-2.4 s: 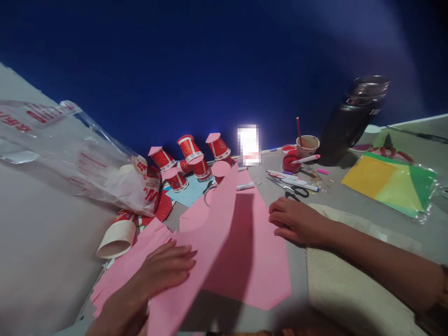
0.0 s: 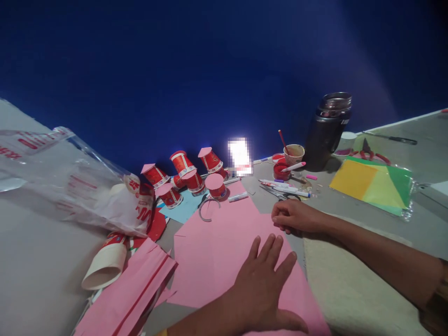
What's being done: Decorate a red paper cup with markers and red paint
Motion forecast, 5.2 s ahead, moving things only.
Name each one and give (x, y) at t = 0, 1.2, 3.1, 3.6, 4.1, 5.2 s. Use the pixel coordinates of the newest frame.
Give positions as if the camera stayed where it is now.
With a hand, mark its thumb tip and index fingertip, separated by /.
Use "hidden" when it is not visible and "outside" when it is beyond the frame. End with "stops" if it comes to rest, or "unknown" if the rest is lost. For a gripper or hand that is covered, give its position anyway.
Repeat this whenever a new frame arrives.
large pink paper sheet: (260, 273) (248, 253) stops
red paper cup with gold stars: (105, 268) (105, 268) hidden hidden hidden (231, 231)
left hand: outside/(295, 254) (190, 261)/(191, 250) unknown
right hand: (272, 221)/(276, 224) (272, 225)/(276, 229) (273, 224)/(272, 225) (273, 224)/(272, 225) (273, 224)/(276, 229) (270, 223)/(266, 226)

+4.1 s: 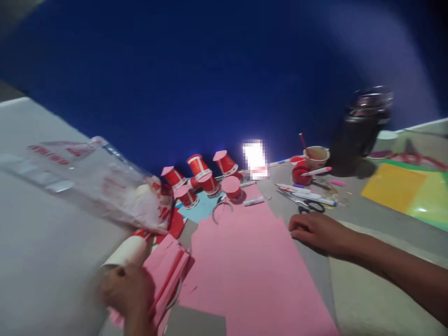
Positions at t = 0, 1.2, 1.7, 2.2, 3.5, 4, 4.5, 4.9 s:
red paper cup with gold stars: hidden (244, 247) (279, 221) (278, 228) (282, 219) (282, 218) stops
right hand: (291, 233)/(294, 238) (288, 232)/(284, 235) (291, 236)/(276, 210) (286, 247)/(279, 216) (286, 214)/(294, 223) (283, 216)/(296, 223) (285, 211)/(293, 224) (288, 209)/(293, 223)

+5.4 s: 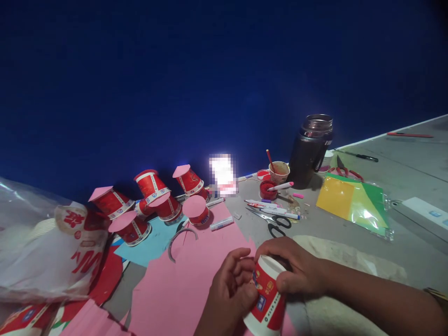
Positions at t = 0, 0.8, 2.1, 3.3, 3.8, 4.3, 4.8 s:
red paper cup with gold stars: (267, 295) (229, 261) (226, 254) (231, 268) stops
white marker with blue end: (281, 213) (277, 211) (264, 222) (283, 276) (279, 286) (276, 286) (277, 291)
left hand: (256, 286)/(250, 254) (214, 252)/(226, 242) (213, 246)/(237, 245) (222, 250)/(232, 250) (224, 249)/(234, 251) stops
right hand: (275, 291)/(258, 273) (287, 212)/(289, 215) (269, 228)/(267, 225) (267, 280)/(264, 279) (262, 286)/(261, 291) (262, 286)/(259, 291) (261, 292)/(261, 299)

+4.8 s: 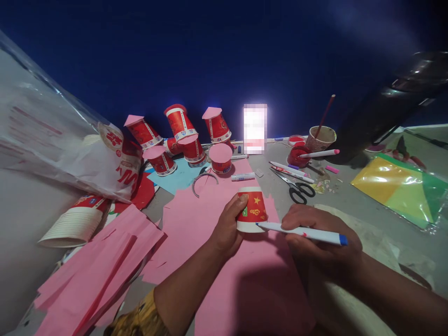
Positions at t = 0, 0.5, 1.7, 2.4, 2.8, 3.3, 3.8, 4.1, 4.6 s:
white marker with blue end: (302, 232) (303, 235) (304, 233) (304, 233) (307, 229) (305, 227) (305, 229) (309, 224) (309, 226)
right hand: (284, 230)/(282, 235) (284, 233)/(282, 240) (285, 234)/(284, 237) (287, 230)/(283, 232) (289, 226)/(285, 229) (288, 222)/(285, 225) (287, 224)/(284, 226) (290, 217)/(287, 223) (291, 218)/(289, 224)

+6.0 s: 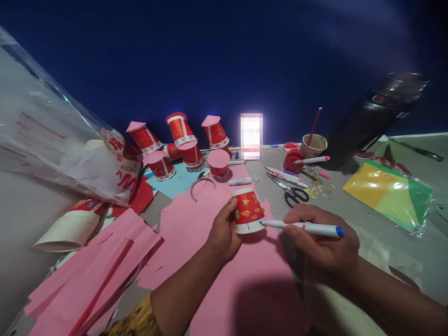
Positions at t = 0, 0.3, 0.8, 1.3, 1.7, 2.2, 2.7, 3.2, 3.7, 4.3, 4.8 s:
white marker with blue end: (302, 227) (303, 228) (306, 228) (300, 237) (296, 240) (298, 238) (298, 235) (299, 235) (299, 234) (300, 232) (305, 230)
left hand: (237, 195)/(250, 197) (237, 195)/(250, 197) (238, 196)/(249, 198) (243, 198)/(249, 200) (246, 199)/(250, 201) stops
right hand: (287, 222)/(286, 227) (289, 222)/(288, 228) (288, 222)/(285, 226) (283, 233)/(282, 237) (282, 235)/(281, 244) (284, 232)/(281, 239) (282, 229)/(278, 235) (284, 228)/(281, 233) (284, 229)/(280, 234) (287, 227)/(281, 232) (287, 222)/(284, 228)

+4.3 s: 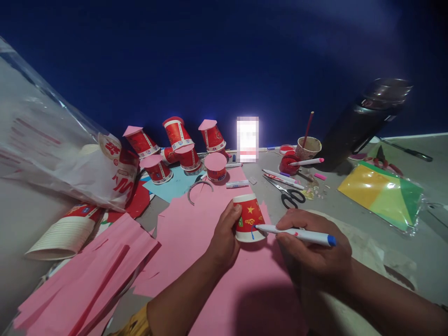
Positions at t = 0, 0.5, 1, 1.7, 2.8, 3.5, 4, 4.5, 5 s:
white marker with blue end: (295, 233) (299, 232) (301, 230) (302, 229) (305, 230) (302, 237) (298, 239) (299, 239) (302, 233)
right hand: (283, 229)/(276, 234) (283, 224)/(280, 230) (284, 222)/(283, 230) (288, 222)/(285, 228) (291, 222)/(288, 233) (283, 232)/(282, 239) (281, 234)/(278, 240) (282, 233)/(279, 238) (284, 227)/(282, 235)

